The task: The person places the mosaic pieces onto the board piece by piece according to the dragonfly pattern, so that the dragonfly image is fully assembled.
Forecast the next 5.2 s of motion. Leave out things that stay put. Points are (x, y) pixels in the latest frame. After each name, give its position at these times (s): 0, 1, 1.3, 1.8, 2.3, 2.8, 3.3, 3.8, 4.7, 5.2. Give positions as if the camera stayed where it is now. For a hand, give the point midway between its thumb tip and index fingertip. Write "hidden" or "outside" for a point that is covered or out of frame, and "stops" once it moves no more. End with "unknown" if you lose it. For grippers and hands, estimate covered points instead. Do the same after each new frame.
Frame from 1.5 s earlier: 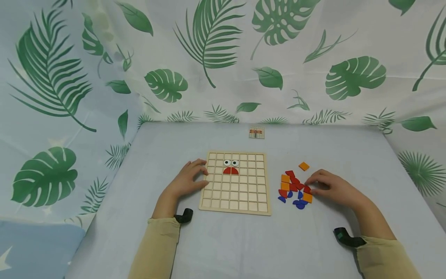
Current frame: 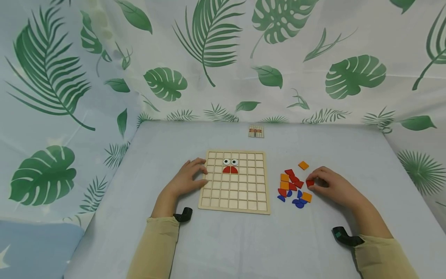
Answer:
red quarter-circle mosaic piece: (310, 183) (312, 176) (304, 172) (275, 167) (251, 169) (237, 175) (234, 176) stops
right hand: (314, 184) (317, 178) (308, 174) (281, 170) (256, 171) (242, 176) (239, 178) (239, 177) (242, 171) (266, 165)

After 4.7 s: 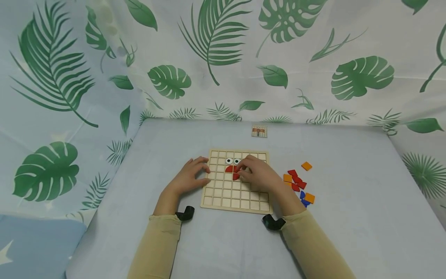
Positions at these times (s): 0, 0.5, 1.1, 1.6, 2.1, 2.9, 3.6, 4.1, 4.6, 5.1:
red quarter-circle mosaic piece: (302, 184) (302, 184) (302, 184) (302, 184) (302, 183) (304, 181) (305, 180) (305, 179) (305, 177) (293, 173)
right hand: (245, 171) (270, 165) (303, 171) (309, 180) (309, 183) (308, 181) (311, 181) (310, 181) (309, 179) (297, 175)

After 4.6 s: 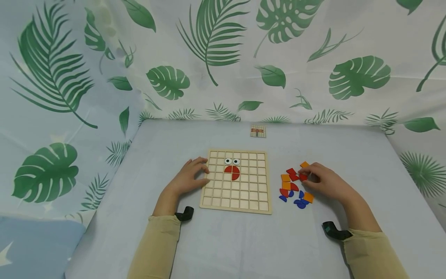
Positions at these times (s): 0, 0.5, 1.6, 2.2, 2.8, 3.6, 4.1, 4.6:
red quarter-circle mosaic piece: (303, 177) (291, 173) (235, 172) (229, 175) stops
right hand: (308, 178) (295, 174) (240, 173) (234, 174) (234, 175) (233, 176) (234, 175) (257, 162)

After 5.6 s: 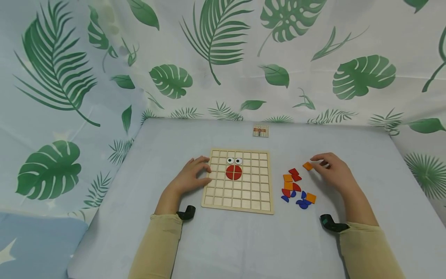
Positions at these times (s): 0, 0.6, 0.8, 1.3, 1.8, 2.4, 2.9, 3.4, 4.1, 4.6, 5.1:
orange square mosaic piece: (308, 166) (308, 166) (308, 166) (308, 166) (308, 166) (309, 166) (309, 166) (309, 166) (294, 158) (256, 158) (235, 161)
right hand: (317, 162) (317, 164) (315, 165) (315, 167) (315, 167) (316, 168) (316, 168) (317, 166) (301, 159) (264, 158) (241, 161)

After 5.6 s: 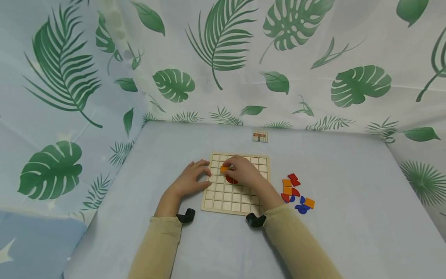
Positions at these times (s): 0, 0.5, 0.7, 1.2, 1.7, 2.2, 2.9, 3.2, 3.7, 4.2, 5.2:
right hand: (231, 168) (228, 171) (228, 171) (230, 168) (264, 158) (296, 163) (301, 174) stops

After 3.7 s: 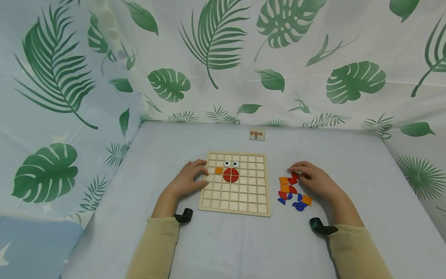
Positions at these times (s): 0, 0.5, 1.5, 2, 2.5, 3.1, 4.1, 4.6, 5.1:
red mosaic piece: (293, 174) (294, 174) (293, 172) (285, 165) (256, 160) (225, 165) (211, 170) stops
right hand: (300, 173) (300, 174) (299, 172) (291, 166) (263, 160) (232, 164) (218, 170) (218, 170) (240, 163)

